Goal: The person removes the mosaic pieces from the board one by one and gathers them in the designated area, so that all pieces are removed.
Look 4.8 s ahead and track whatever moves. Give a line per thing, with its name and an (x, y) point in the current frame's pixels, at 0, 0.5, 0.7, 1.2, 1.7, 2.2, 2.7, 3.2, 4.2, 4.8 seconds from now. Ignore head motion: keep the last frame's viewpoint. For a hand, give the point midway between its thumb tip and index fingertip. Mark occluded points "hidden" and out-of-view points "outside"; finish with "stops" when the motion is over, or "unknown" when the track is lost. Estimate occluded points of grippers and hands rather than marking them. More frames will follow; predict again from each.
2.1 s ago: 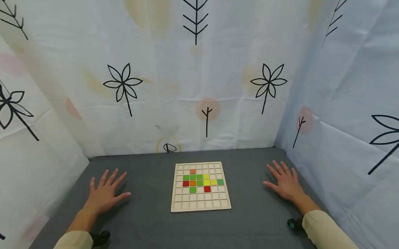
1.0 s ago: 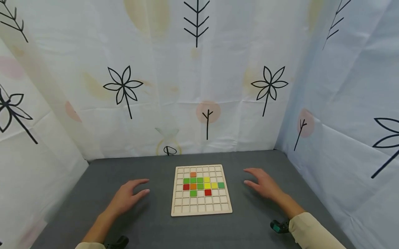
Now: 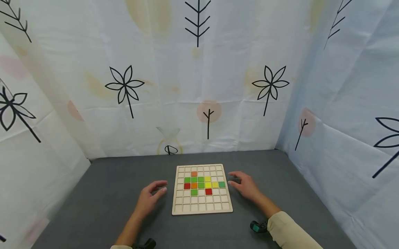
green square mosaic tile: (222, 185) (222, 185) (222, 185) (222, 185) (222, 185) (222, 185) (222, 185) (222, 184) (222, 184) (228, 175)
left hand: (165, 187) (171, 190) (172, 192) (175, 198) (176, 201) stops
right hand: (228, 179) (223, 182) (222, 183) (220, 185) (221, 185) (221, 186) (221, 186) (221, 186) (221, 185) (228, 177)

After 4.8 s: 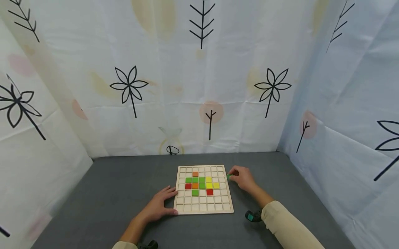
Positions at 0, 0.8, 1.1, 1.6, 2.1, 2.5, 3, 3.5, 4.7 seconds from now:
right hand: (229, 178) (235, 175) (235, 174) (236, 174) (236, 174) (236, 174) (233, 173) (230, 176) (215, 186)

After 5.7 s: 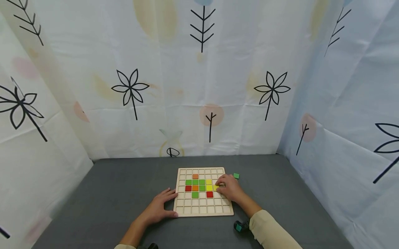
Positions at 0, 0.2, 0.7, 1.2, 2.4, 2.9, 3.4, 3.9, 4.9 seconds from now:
yellow square mosaic tile: (216, 187) (216, 188) (216, 187) (216, 187) (220, 183) (227, 179) (236, 179) (243, 178) (242, 177)
right hand: (216, 189) (216, 189) (215, 188) (215, 189) (220, 184) (227, 181) (237, 180) (244, 180) (244, 177)

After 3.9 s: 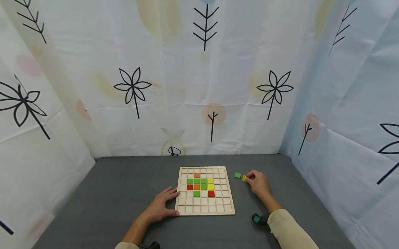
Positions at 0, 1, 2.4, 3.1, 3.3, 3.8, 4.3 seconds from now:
right hand: (246, 180) (246, 176) (233, 173) (217, 179) (213, 180) (210, 182) (210, 181)

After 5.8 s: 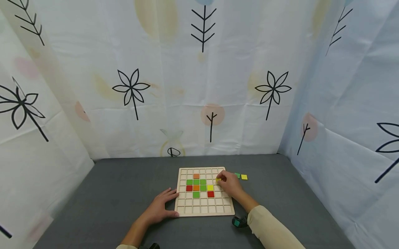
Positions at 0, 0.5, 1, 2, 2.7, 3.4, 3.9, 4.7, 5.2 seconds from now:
yellow square mosaic tile: (218, 181) (228, 181) (234, 181) (236, 182) hidden hidden (236, 183) stops
right hand: (217, 182) (226, 182) (232, 182) (235, 183) (232, 181) (219, 183) (212, 185) (208, 188) (208, 189)

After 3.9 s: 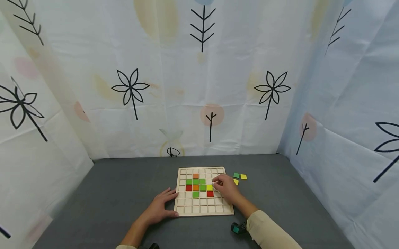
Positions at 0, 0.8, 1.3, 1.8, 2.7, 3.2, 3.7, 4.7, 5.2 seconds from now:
yellow square mosaic tile: (209, 187) (209, 187) (209, 186) (209, 187) (209, 187) (210, 186) (212, 185) (230, 181) (237, 182)
right hand: (212, 184) (208, 187) (208, 188) (208, 189) (207, 189) (208, 188) (209, 188) (229, 183) (237, 184)

